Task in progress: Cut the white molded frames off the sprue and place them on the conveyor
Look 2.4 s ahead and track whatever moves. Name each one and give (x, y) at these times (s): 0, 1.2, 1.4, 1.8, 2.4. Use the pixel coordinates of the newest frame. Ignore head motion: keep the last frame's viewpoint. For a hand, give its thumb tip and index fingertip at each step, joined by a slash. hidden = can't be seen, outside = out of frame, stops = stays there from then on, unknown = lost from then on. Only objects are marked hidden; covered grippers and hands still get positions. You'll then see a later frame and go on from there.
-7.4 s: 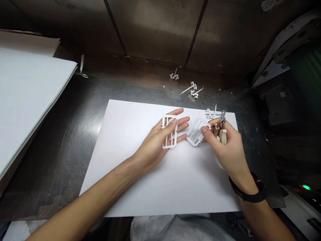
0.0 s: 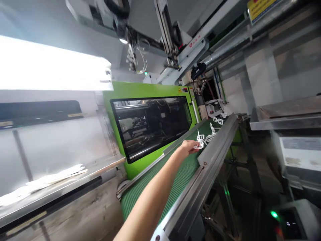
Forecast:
white molded frame: (200, 142) outside hidden hidden hidden
white molded frame: (211, 136) outside outside outside outside

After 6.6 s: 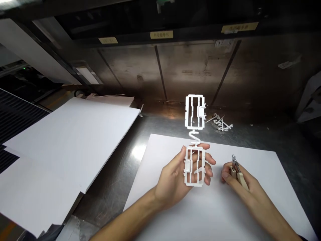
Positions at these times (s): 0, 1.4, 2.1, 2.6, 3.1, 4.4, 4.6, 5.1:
cream-handled cutters: (237, 172) (236, 174) (235, 174) hidden hidden (240, 190) (241, 190) (236, 192)
white molded frame: (194, 166) (197, 167) (199, 168) (199, 174) (200, 171) (203, 174) stops
white molded frame: (195, 112) (195, 112) (201, 114) (215, 129) (228, 133) (245, 152) (243, 154) (238, 159)
white zigzag sprue: (195, 138) (195, 139) (200, 142) (205, 151) (211, 154) (223, 167) (223, 167) (220, 170)
left hand: (184, 146)/(210, 148) (187, 146)/(212, 148) (189, 148)/(215, 151) (214, 164)/(210, 167) (216, 167)/(213, 173) (218, 182)/(219, 192) (217, 181)/(219, 194) (216, 179)/(218, 195)

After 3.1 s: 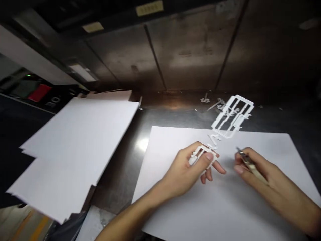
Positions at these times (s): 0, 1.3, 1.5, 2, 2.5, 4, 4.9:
cream-handled cutters: hidden (248, 175) (249, 176) (243, 178) (245, 180) (260, 167) (257, 168)
white molded frame: (203, 159) (207, 162) (208, 162) (207, 161) (208, 163) (205, 156) (195, 146)
white molded frame: (233, 116) (253, 136) (251, 138) (245, 144) (248, 146) (239, 159) (244, 157)
white zigzag sprue: (214, 141) (228, 153) (228, 154) (226, 156) (227, 158) (227, 159) (230, 162)
left hand: (220, 154)/(218, 160) (223, 169)/(224, 178) (222, 167)/(224, 180) (221, 166)/(223, 182) (222, 167)/(223, 183) (210, 143)/(211, 143) (179, 125)/(202, 125)

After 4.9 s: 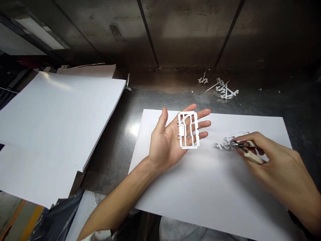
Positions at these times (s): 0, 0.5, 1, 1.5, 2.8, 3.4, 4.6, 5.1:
cream-handled cutters: (248, 150) (303, 141) (307, 145) (299, 133) (260, 140) (258, 151) (247, 153) (246, 153)
white molded frame: (189, 130) (188, 130) (190, 132) (190, 138) (207, 155) (192, 136) (194, 143) (182, 132)
white molded frame: (237, 140) (258, 177) (243, 175) (231, 144) (236, 159) (210, 136) (213, 140) (209, 139)
white zigzag sprue: (222, 145) (239, 143) (238, 143) (263, 139) (250, 129) (231, 124) (239, 134) (232, 135)
left hand: (171, 105)/(197, 106) (172, 107)/(198, 108) (174, 107)/(201, 111) (205, 126)/(203, 122) (236, 159)/(233, 148) (217, 140)/(208, 134) (216, 146)/(215, 139) (193, 117)/(190, 118)
right hand: (240, 149)/(238, 145) (260, 135)/(269, 143) (257, 134)/(266, 140) (265, 127)/(267, 136) (239, 129)/(236, 135) (240, 150)/(244, 155) (238, 153)/(247, 160) unknown

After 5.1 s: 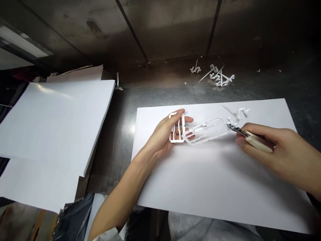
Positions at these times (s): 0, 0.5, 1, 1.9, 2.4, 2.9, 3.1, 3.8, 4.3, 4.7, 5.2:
cream-handled cutters: (245, 142) (245, 143) (246, 147) (243, 146) (239, 148) (239, 155) (235, 146) (238, 146) (256, 140) (253, 149) (267, 148)
white molded frame: (177, 127) (184, 135) (193, 147) (194, 147) (192, 145) (191, 146) (190, 143) (191, 143) (192, 142) (197, 144) (200, 142)
white molded frame: (206, 132) (201, 141) (207, 141) (206, 143) (202, 141) (203, 146) (200, 138) (204, 139) (209, 137) (213, 140) (217, 144)
white zigzag sprue: (227, 126) (224, 127) (230, 132) (235, 133) (225, 132) (228, 133) (222, 129) (228, 129) (240, 99) stops
left hand: (186, 111)/(184, 112) (192, 122)/(200, 125) (218, 147)/(216, 150) (215, 151)/(219, 147) (216, 149)/(208, 154) (217, 154)/(212, 159) (213, 144)/(207, 151) (213, 145)/(211, 149) (217, 146)/(220, 142) (219, 149)/(224, 146) (218, 141)/(219, 131)

